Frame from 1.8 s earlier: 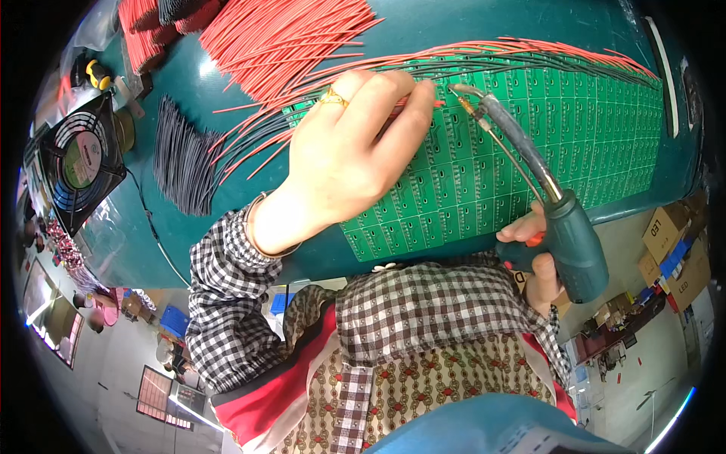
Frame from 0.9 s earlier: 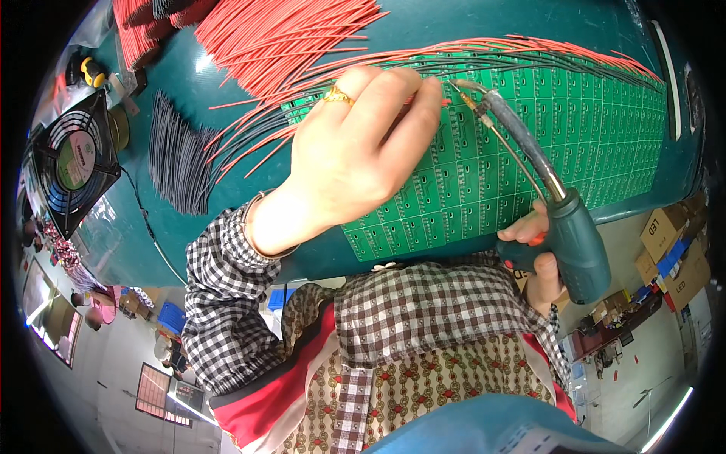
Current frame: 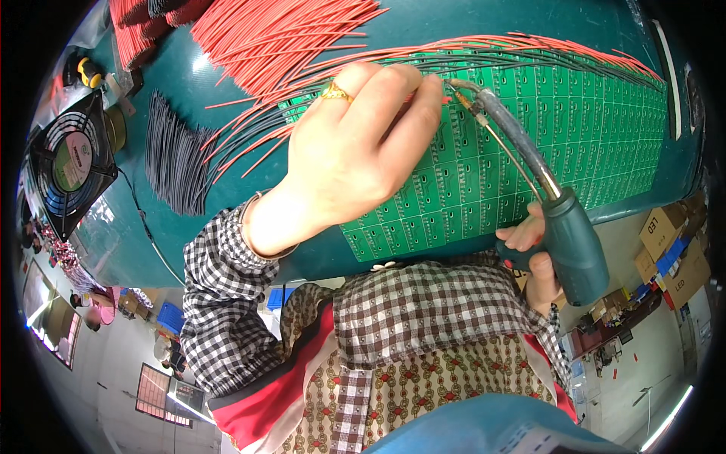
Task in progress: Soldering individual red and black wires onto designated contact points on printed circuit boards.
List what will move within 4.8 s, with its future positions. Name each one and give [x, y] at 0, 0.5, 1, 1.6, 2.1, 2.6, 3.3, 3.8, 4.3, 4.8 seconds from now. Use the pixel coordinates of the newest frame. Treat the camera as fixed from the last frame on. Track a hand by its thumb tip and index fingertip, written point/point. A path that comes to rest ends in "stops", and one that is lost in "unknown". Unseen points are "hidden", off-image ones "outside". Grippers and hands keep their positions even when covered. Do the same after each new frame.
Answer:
teal soldering gun: [567, 233] [578, 235] [592, 226] [595, 219] [598, 216] [597, 215] [599, 216] [600, 216] [594, 223] [586, 230]
left hand: [399, 104]/[435, 82] [399, 106]/[437, 82] [407, 99]/[434, 58] [383, 51]/[382, 19] [346, 45]/outside [371, 36]/[367, 28] [379, 45]/[381, 16] [407, 114]/[416, 95] [413, 104]/[451, 72] [422, 108]/[448, 80]
right hand: [537, 262]/[527, 198] [552, 267]/[542, 197] [572, 269]/[561, 197] [579, 259]/[560, 188] [583, 252]/[565, 188] [582, 251]/[565, 188] unknown

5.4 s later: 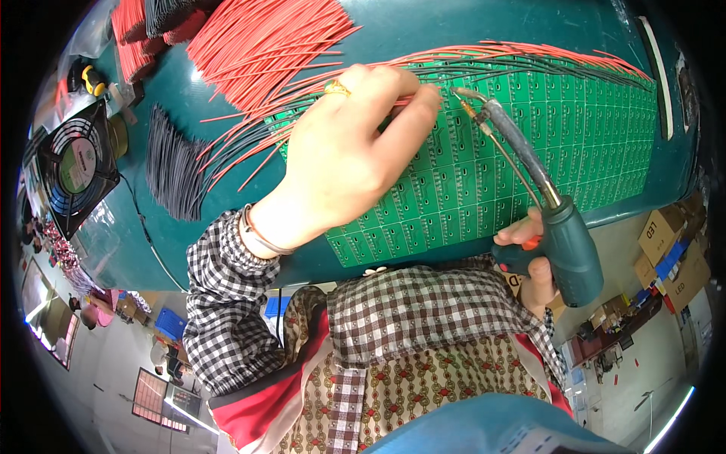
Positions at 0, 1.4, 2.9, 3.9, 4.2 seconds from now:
teal soldering gun: [565, 236] [564, 234] [601, 193] [600, 191] [604, 196]
left hand: [402, 111]/[430, 91] [399, 116]/[429, 93] [442, 82]/[468, 79] [421, 63]/[450, 53] [371, 104]/[403, 86]
right hand: [536, 266]/[527, 203] [532, 263]/[526, 201] [610, 224]/[574, 177] [608, 223]/[570, 175] [612, 231]/[576, 179]

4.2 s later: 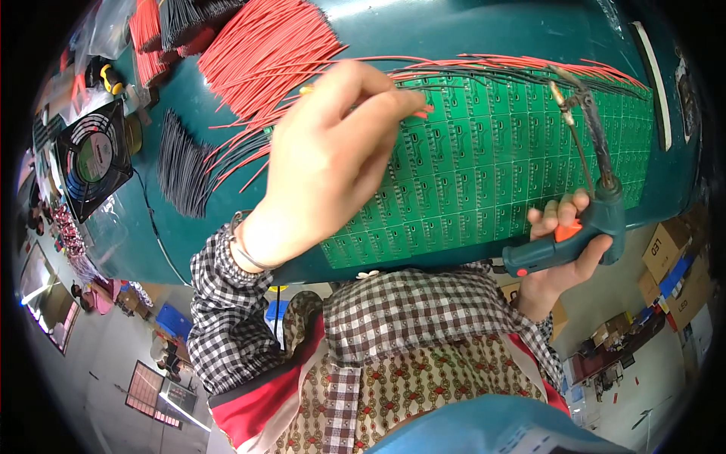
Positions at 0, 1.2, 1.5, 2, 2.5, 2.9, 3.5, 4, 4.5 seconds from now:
teal soldering gun: [605, 211] [574, 249] [567, 249] [564, 250] [564, 248] [562, 247] [566, 249] [585, 247] [580, 249]
left hand: [380, 117]/[411, 101] [408, 127]/[439, 107] [407, 126]/[438, 105] [409, 128]/[438, 109] [408, 129]/[439, 109] [409, 129]/[438, 110] [406, 126]/[436, 109] [422, 116]/[465, 96] [419, 125]/[451, 105]
right hand: [612, 246]/[577, 194] [548, 279]/[540, 214] [538, 279]/[534, 215] [532, 279]/[531, 214] [533, 275]/[531, 214] [528, 275]/[528, 216] [537, 279]/[531, 215] [562, 283]/[555, 214] [554, 280]/[546, 214]

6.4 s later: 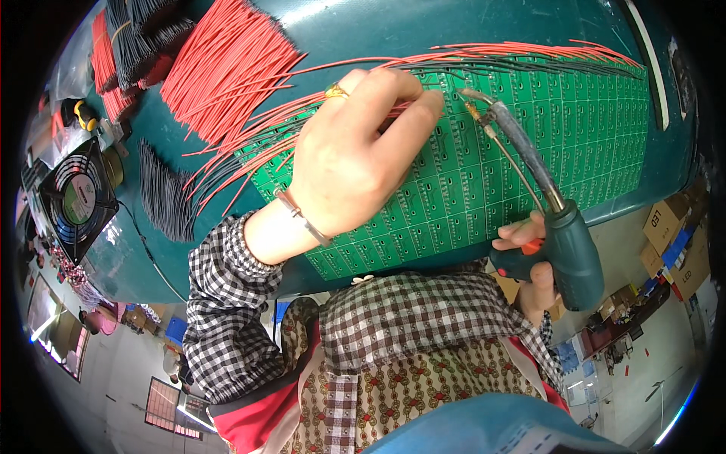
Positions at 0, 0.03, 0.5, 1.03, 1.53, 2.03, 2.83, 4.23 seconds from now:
teal soldering gun: [568, 239] [568, 240] [590, 234] [582, 233] [570, 237] [567, 235] [573, 231] [594, 224]
small bunch of red wires: [396, 110] [396, 110] [402, 103] [410, 115] [412, 109] [409, 110] [408, 97] [419, 102]
right hand: [543, 272]/[531, 205] [543, 272]/[531, 205] [569, 273]/[555, 201] [560, 268]/[547, 200] [541, 266]/[531, 202] [539, 263]/[529, 202] [546, 264]/[535, 198] [582, 251]/[562, 191]

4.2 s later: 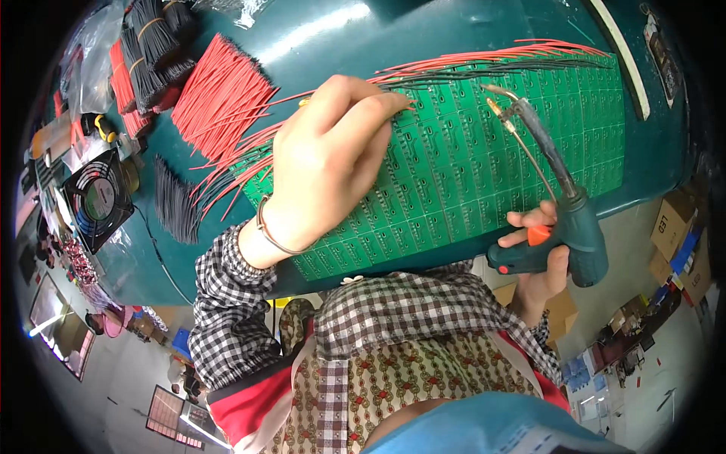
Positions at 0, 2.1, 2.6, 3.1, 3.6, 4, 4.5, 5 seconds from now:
teal soldering gun: [576, 224] [555, 231] [554, 230] [560, 232] [581, 232] [585, 230] [574, 234] [567, 233]
small bunch of red wires: [380, 117] [400, 116] [398, 116] [395, 116] [392, 116] [411, 109] [419, 107] [419, 107]
left hand: [381, 119]/[401, 104] [397, 134]/[425, 106] unknown
right hand: [564, 252]/[543, 194] [523, 259]/[519, 202] [525, 258]/[521, 203] [534, 260]/[524, 203] [562, 264]/[545, 204] [564, 267]/[550, 202] [551, 266]/[538, 205] [541, 261]/[528, 204]

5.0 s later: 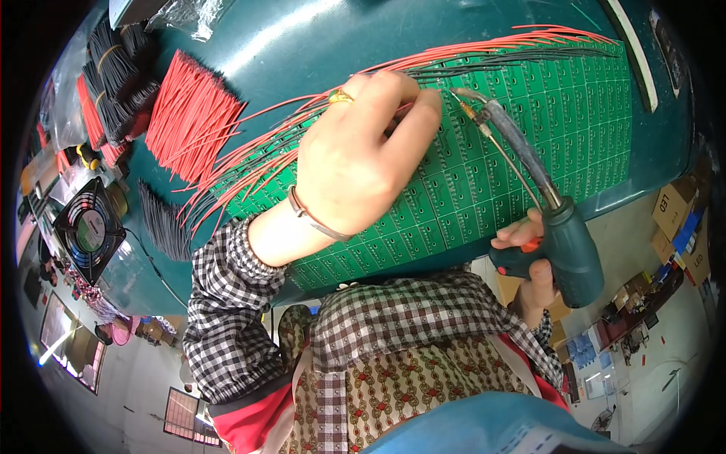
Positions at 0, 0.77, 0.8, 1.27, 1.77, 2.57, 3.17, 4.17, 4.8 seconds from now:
teal soldering gun: [566, 236] [564, 233] [564, 233] [562, 235] [569, 235] [604, 166] [624, 210] [615, 222] [606, 230]
left hand: [406, 126]/[427, 100] [408, 126]/[430, 100] [408, 126]/[429, 100] [409, 126]/[431, 99] [404, 119]/[434, 99] [377, 413]/outside outside [195, 85]/[188, 82] [251, 59]/[263, 41]
right hand: [538, 268]/[526, 202] [536, 266]/[524, 201] [536, 266]/[524, 201] [532, 267]/[525, 203] [542, 267]/[530, 202] [594, 268]/[574, 199] [613, 241]/[591, 183] [607, 243]/[588, 188] [597, 260]/[579, 200]

